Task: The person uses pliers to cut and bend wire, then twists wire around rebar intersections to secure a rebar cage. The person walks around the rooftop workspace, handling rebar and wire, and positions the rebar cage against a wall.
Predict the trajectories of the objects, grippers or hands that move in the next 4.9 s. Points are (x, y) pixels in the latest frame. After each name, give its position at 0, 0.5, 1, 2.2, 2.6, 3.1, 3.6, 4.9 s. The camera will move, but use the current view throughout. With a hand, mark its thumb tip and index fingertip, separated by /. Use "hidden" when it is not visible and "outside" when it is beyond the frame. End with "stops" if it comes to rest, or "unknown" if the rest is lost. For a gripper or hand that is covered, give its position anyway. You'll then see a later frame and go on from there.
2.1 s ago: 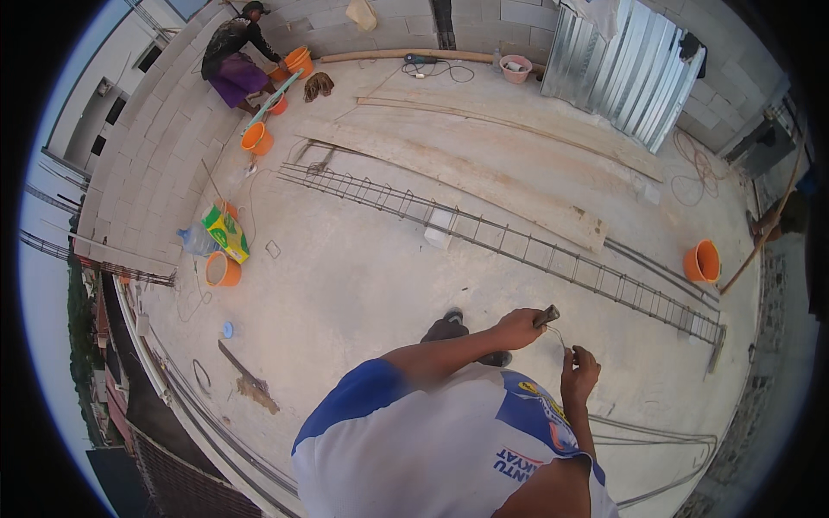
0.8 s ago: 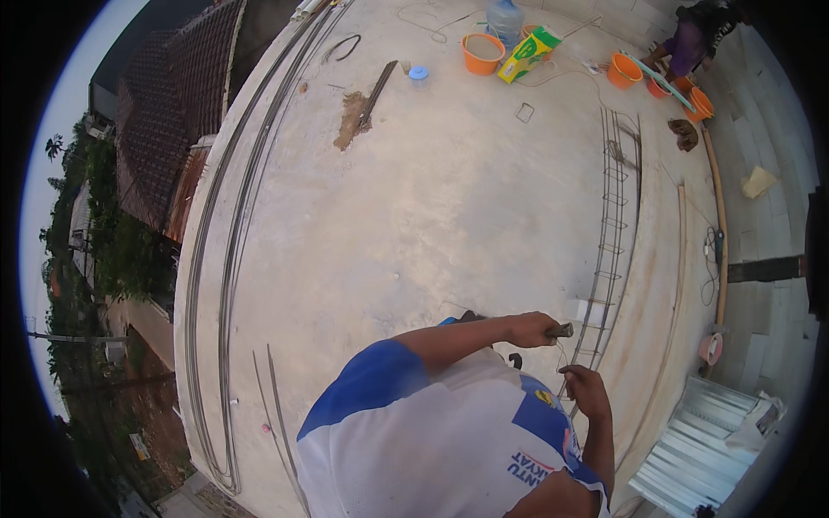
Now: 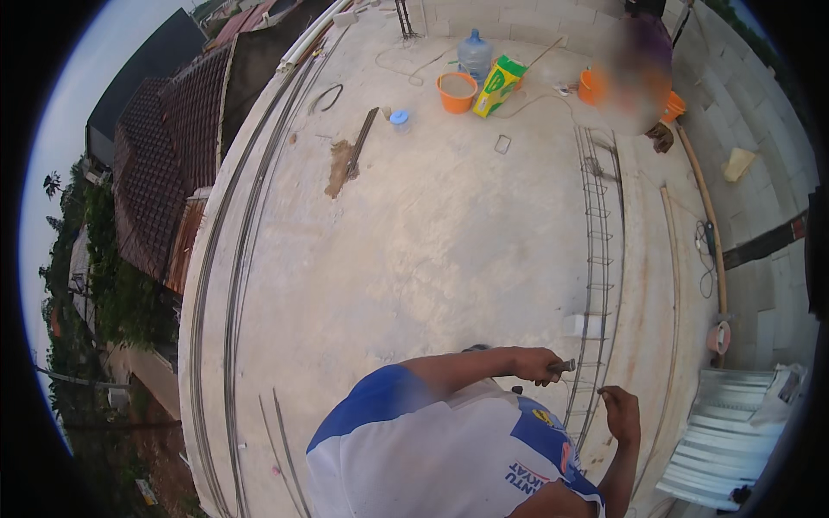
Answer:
metal pliers with black and orange handles: (560, 366) (559, 362) (544, 365) (546, 353) (550, 349) (573, 365) (615, 340) (666, 339)
thin piece of tie wire: (580, 383) (581, 384) (577, 388) (578, 381) (588, 388) (598, 411) (618, 379) (668, 423)
left hand: (557, 380)/(550, 380) (555, 372)/(552, 369) (541, 378)/(535, 377) (544, 366)/(537, 365) (549, 361)/(542, 362) (571, 374)/(564, 371) (614, 352)/(607, 348) (676, 349)/(673, 351)
right hand: (607, 395)/(603, 393) (609, 395)/(606, 392) (612, 403)/(609, 401) (614, 403)/(612, 401) (630, 428)/(626, 427) (619, 448)/(614, 448) (629, 414)/(624, 414) (633, 477)/(626, 478)

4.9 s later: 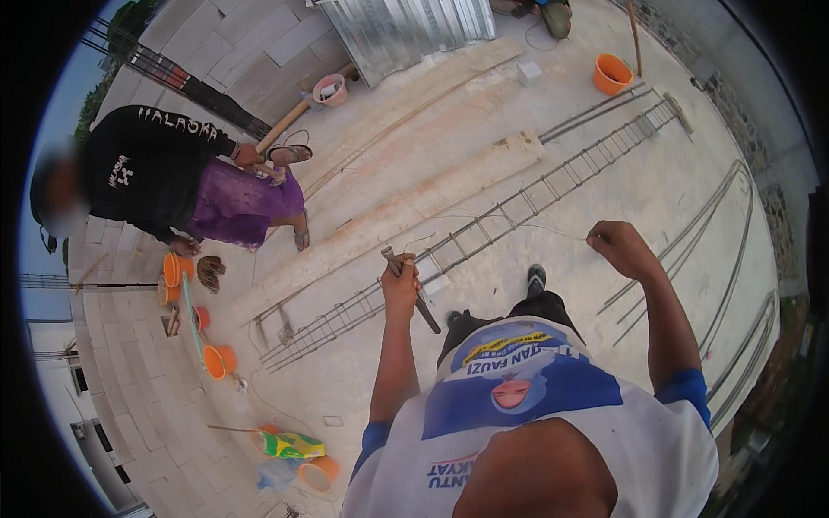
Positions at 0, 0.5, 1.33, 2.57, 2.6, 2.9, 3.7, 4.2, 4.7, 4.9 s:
metal pliers with black and orange handles: (409, 287) (395, 286) (368, 248) (442, 315) (442, 315) (440, 302) (436, 285) (426, 284) (423, 292) (440, 291)
thin piece of tie wire: (499, 218) (478, 249) (442, 251) (484, 270) (484, 270) (475, 272) (477, 270) (477, 286) (463, 271) (480, 266)
left hand: (409, 262)/(413, 258) (380, 259)/(381, 254) (342, 221)/(350, 219) (463, 303)/(468, 306) (462, 303)/(468, 306) (458, 300)/(460, 303) (444, 289)/(442, 285) (437, 292)/(435, 287) (428, 303)/(425, 291) (444, 301)/(442, 288)
right hand: (594, 242)/(594, 241) (599, 266)/(601, 265) (547, 279)/(547, 273) (513, 255)/(514, 253) (514, 252)/(515, 251) (505, 246)/(509, 242) (510, 256)/(509, 248) (520, 284)/(522, 279) (496, 241)/(500, 248) (498, 245)/(506, 238)

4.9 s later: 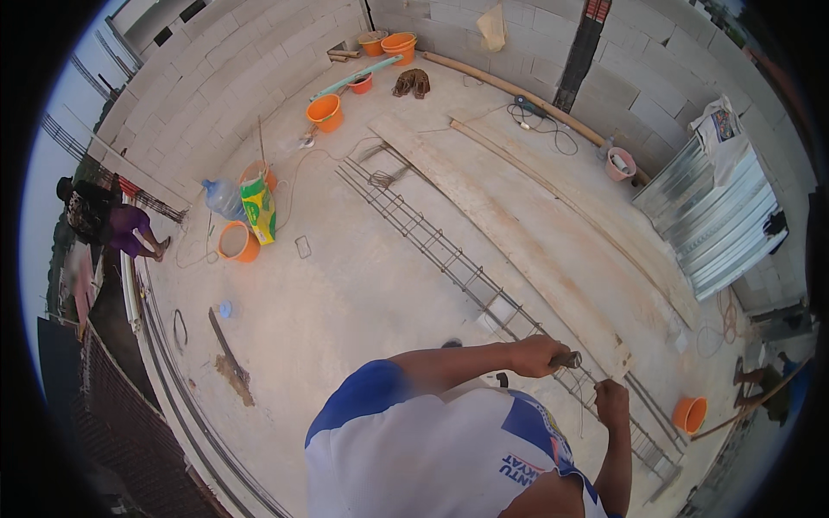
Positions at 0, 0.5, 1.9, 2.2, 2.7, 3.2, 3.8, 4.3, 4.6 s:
metal pliers with black and orange handles: (562, 360) (542, 352) (582, 418) (602, 426) (602, 438) (642, 368) (627, 385) (626, 450) (626, 435)
thin piece of tie wire: (583, 382) (569, 381) (611, 434) (630, 451) (611, 471) (619, 450) (629, 389) (634, 442) (624, 447)
left hand: (556, 368)/(563, 360) (538, 359)/(542, 351) (595, 425)/(587, 418) (614, 433)/(607, 426) (607, 447)/(601, 440) (663, 351)/(656, 352) (646, 359)/(646, 359) (642, 437)/(638, 439) (643, 426)/(638, 424)
right hand: (597, 388)/(599, 390) (596, 383)/(598, 388) (633, 447)/(630, 443) (640, 481)/(631, 476) (600, 504)/(593, 500) (589, 511)/(581, 507) outside (623, 457)/(617, 450) (613, 466)/(609, 462)

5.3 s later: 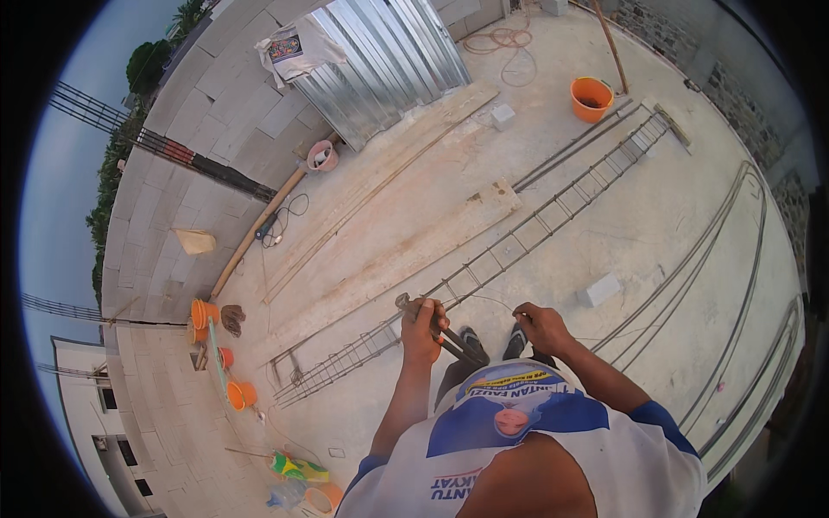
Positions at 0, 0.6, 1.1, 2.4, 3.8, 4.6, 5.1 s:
metal pliers with black and orange handles: (438, 330) (428, 330) (426, 340) (448, 328) (433, 348) (339, 375) (339, 378)
thin piece of tie wire: (479, 298) (468, 307) (468, 314) (487, 315) (478, 338) (369, 339) (350, 371)
left hand: (427, 301)/(433, 306) (435, 303)/(438, 306) (434, 312)/(437, 311) (459, 306)/(460, 304) (443, 332)/(445, 333) (328, 358)/(340, 352) (334, 364)/(350, 360)
right hand: (520, 318)/(518, 315) (502, 317)/(497, 315) (501, 324)/(496, 321) (520, 330)/(516, 328) (507, 345)/(507, 342) (386, 356)/(390, 351) (353, 395)/(361, 374)

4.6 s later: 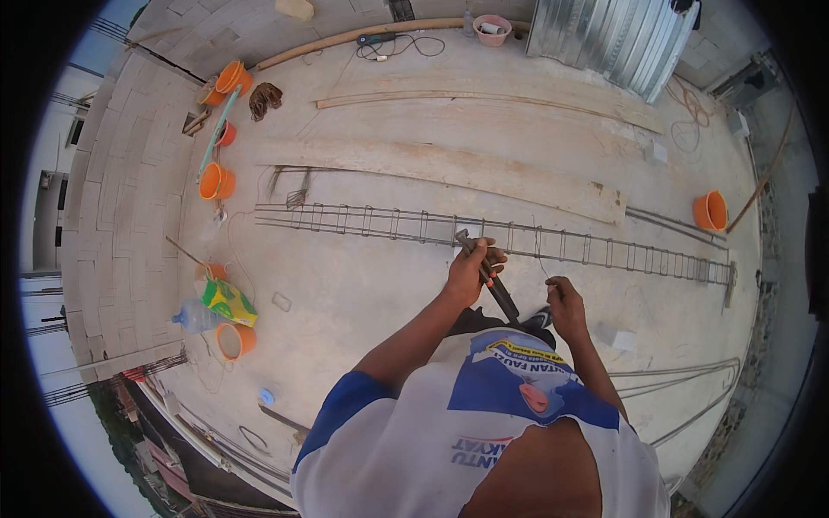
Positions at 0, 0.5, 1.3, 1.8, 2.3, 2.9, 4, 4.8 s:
metal pliers with black and orange handles: (486, 273) (476, 273) (647, 317) (618, 321) (621, 315) (621, 315) hidden hidden
thin piece of tie wire: (534, 255) (485, 272) (654, 301) (628, 290) (629, 289) (629, 289) hidden hidden
left hand: (481, 242)/(493, 243) (463, 248)/(478, 254) (565, 317)/(556, 306) (575, 311)/(572, 294) (574, 322)/(571, 307) (523, 324)/(511, 317) (373, 312)/(377, 314) (348, 259)/(348, 266)
right hand: (551, 289)/(549, 285) (482, 306)/(494, 283) (641, 312)/(634, 321) (616, 315)/(609, 327) (607, 322)/(605, 325) (660, 296)/(657, 296) (530, 206)/(534, 211) (393, 143)/(401, 145)

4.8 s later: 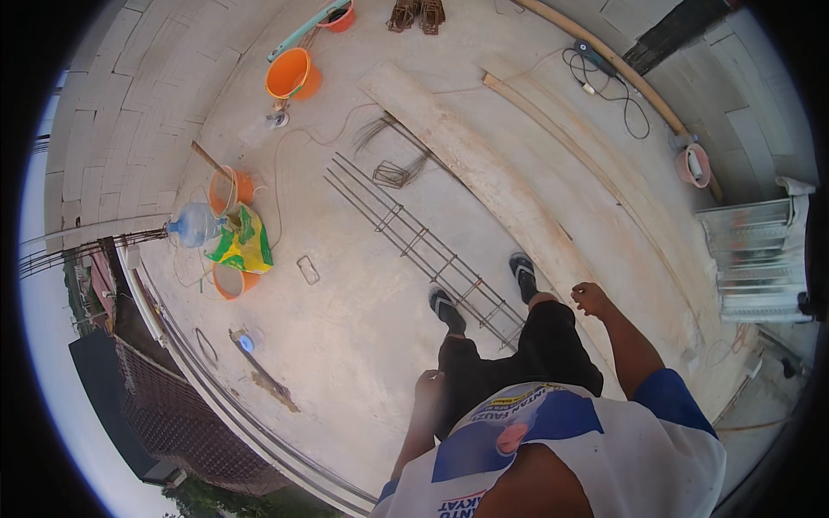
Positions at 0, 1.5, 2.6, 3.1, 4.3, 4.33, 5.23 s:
wide pale wooden plank: (499, 194) (503, 185) (679, 97) (686, 32) hidden hidden hidden
left hand: (443, 375)/(435, 369) (467, 336)/(451, 334) (463, 257)/(453, 254) (668, 97)/(648, 92) unknown
right hand: (571, 294)/(572, 292) (536, 242)/(539, 241) (696, 257)/(697, 252) (724, 235)/(721, 235) (771, 269)/(768, 263) (775, 267)/(771, 261) unknown

